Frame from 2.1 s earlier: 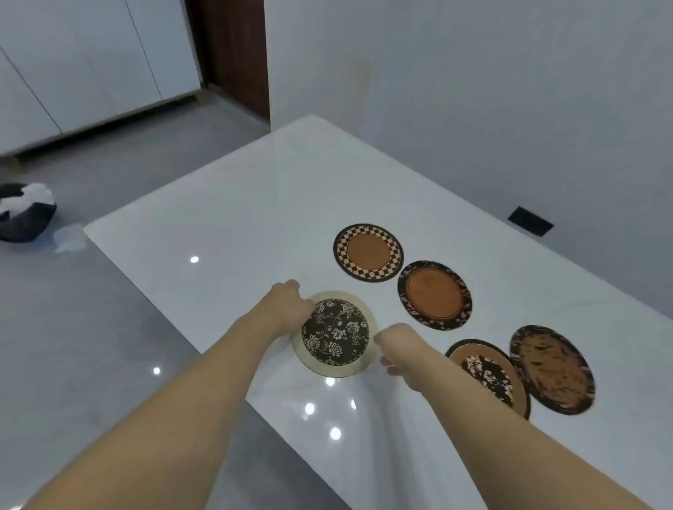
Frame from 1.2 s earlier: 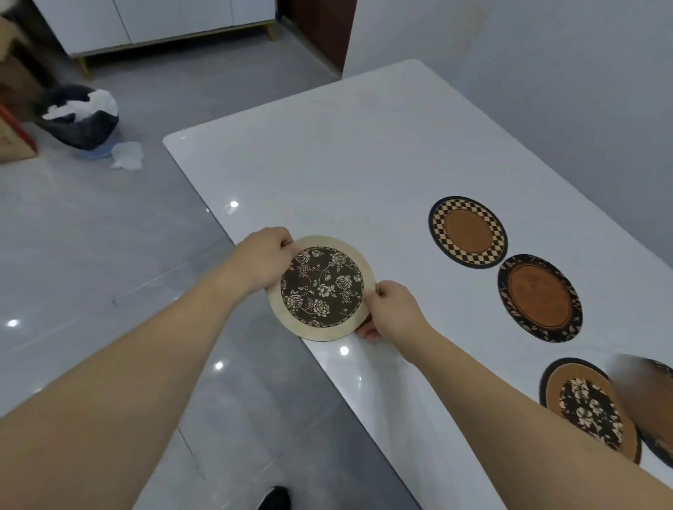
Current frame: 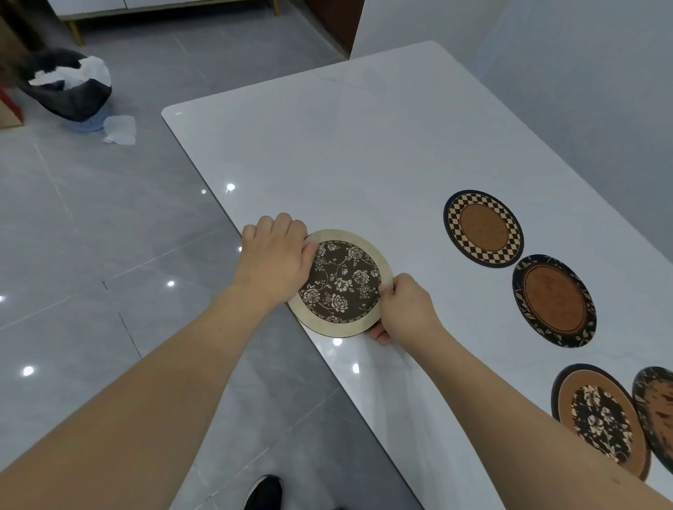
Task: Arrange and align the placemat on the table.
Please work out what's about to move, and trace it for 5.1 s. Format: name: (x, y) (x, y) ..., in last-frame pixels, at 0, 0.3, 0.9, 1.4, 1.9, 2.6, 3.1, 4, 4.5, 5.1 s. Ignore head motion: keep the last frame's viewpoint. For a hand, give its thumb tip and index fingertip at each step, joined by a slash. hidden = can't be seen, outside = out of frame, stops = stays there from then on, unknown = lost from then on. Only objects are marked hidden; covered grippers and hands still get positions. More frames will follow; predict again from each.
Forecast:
brown placemat with black floral center: (602, 422) (602, 422) (602, 422) (602, 422) (597, 425) (594, 462) outside outside outside outside
left hand: (309, 241)/(291, 244) (311, 241)/(299, 234) (498, 248)/(480, 214) outside (617, 428)/(566, 384) (579, 434)/(567, 460) outside outside outside outside
right hand: (385, 283)/(382, 296) (384, 286)/(385, 300) (653, 399)/(648, 377) outside outside outside outside outside outside outside

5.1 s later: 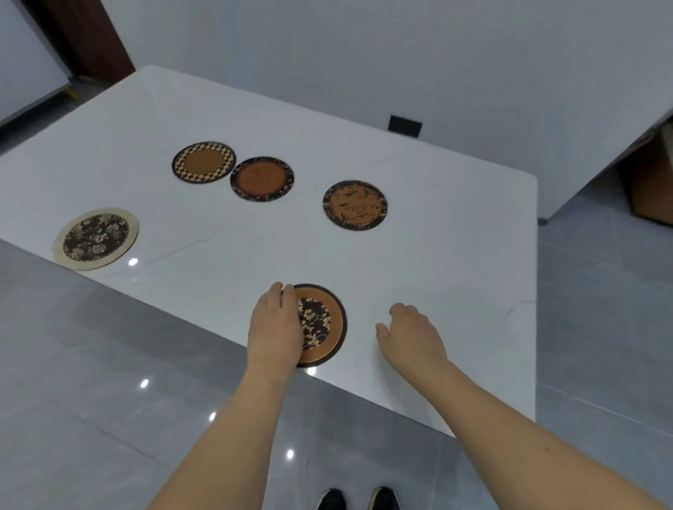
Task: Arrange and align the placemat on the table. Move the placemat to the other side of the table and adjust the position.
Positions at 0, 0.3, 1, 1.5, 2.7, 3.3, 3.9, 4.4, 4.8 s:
left hand: (287, 315)/(287, 293) (421, 268)/(412, 236) outside outside outside (504, 8)/(484, 3) (403, 76)/(384, 82) (387, 154)/(375, 167) (372, 216)/(382, 239)
right hand: (382, 320)/(392, 315) (514, 296)/(532, 263) outside outside outside (538, 5)/outside (420, 60)/(400, 57) (376, 125)/(354, 131) (347, 182)/(331, 194)

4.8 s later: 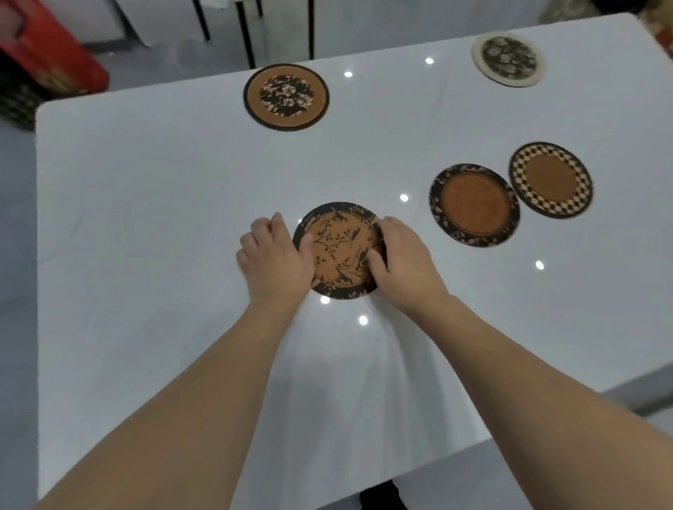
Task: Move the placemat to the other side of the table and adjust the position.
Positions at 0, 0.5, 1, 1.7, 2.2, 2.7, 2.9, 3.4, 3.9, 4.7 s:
brown bird-and-branch patterned placemat: (340, 250) (340, 254) (344, 269) (357, 329) (365, 358) (370, 385) (374, 397) (378, 407) (379, 408) (372, 403)
left hand: (306, 236)/(274, 219) (303, 240)/(296, 228) (310, 238)/(309, 224) (327, 301)/(324, 279) (336, 332)/(330, 309) (332, 338)/(337, 335) (333, 345)/(338, 349) (336, 353)/(338, 359) (338, 351)/(340, 358) (439, 309)/(434, 294)
right hand: (372, 249)/(377, 223) (373, 241)/(370, 213) (376, 239)/(372, 220) (393, 287)/(383, 281) (397, 313)/(390, 308) (398, 327)/(398, 331) (399, 336)/(402, 341) (399, 344)/(402, 348) (399, 344)/(402, 348) (529, 317)/(530, 294)

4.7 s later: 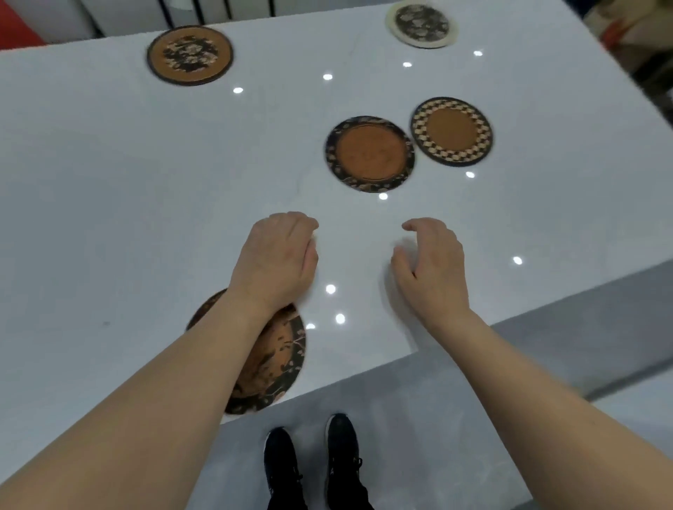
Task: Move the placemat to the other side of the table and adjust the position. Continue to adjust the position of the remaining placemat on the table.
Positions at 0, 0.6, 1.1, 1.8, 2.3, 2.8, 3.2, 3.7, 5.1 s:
plain brown placemat with black leafy rim: (370, 154) (370, 154) (370, 154) (370, 154) (370, 154) (370, 154) (371, 155) (397, 191) (514, 241)
left hand: (305, 241)/(308, 230) outside outside outside (545, 206)/(526, 186) (364, 162)/(340, 146) (349, 140)/(333, 116) (359, 155)/(350, 170) (472, 202)/(466, 225)
right hand: (401, 249)/(405, 228) outside outside outside (614, 231)/(604, 204) (436, 160)/(426, 141) (402, 155)/(398, 129) (417, 167)/(406, 149) (529, 199)/(518, 189)

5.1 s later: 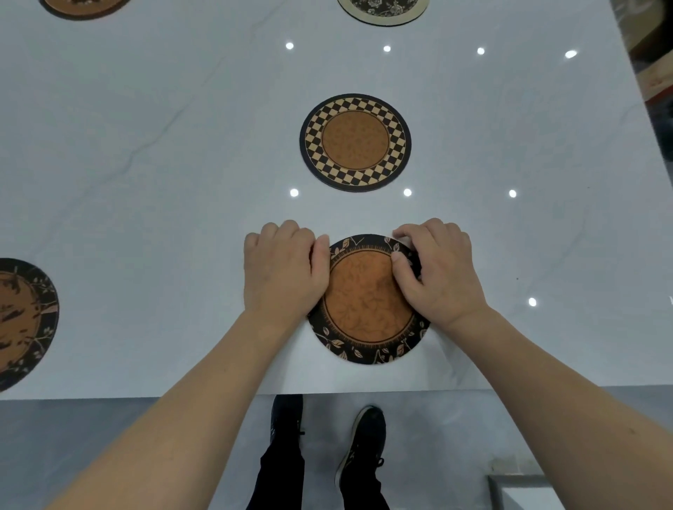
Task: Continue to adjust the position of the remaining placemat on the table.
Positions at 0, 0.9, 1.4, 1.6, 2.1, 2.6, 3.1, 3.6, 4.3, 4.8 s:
plain brown placemat with black leafy rim: (367, 299) (384, 323) (385, 324) (385, 325) (386, 323) (384, 320) (385, 321) (384, 321) (386, 293) (386, 293)
left hand: (318, 236)/(303, 263) (334, 259)/(317, 287) (349, 262)/(324, 280) (346, 274)/(327, 277) (336, 266)/(329, 272) (332, 263)/(327, 267) (333, 263)/(328, 267) (333, 264)/(330, 268) (309, 157)/(286, 151) (310, 132)/(303, 120)
right hand: (398, 252)/(398, 235) (425, 276)/(430, 273) (425, 269)/(432, 275) (423, 266)/(441, 284) (424, 264)/(435, 282) (424, 261)/(435, 280) (423, 262)/(437, 282) (423, 263)/(436, 283) (415, 156)/(425, 158) (423, 142)/(429, 126)

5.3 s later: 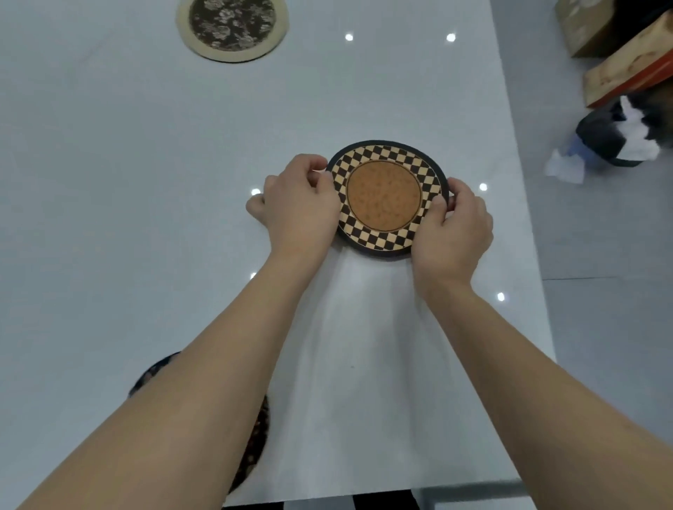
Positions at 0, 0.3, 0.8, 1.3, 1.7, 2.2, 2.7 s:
brown placemat with checkered rim: (384, 196) (454, 195) (469, 183) stops
left hand: (317, 172)/(326, 159) (398, 168)/(406, 156) (414, 167)/(418, 151) (410, 169)/(414, 143) (408, 173)/(412, 147) (412, 171)/(414, 149) (412, 169)/(413, 148)
right hand: (444, 200)/(450, 179) (512, 200)/(516, 183) (521, 193)/(524, 179) stops

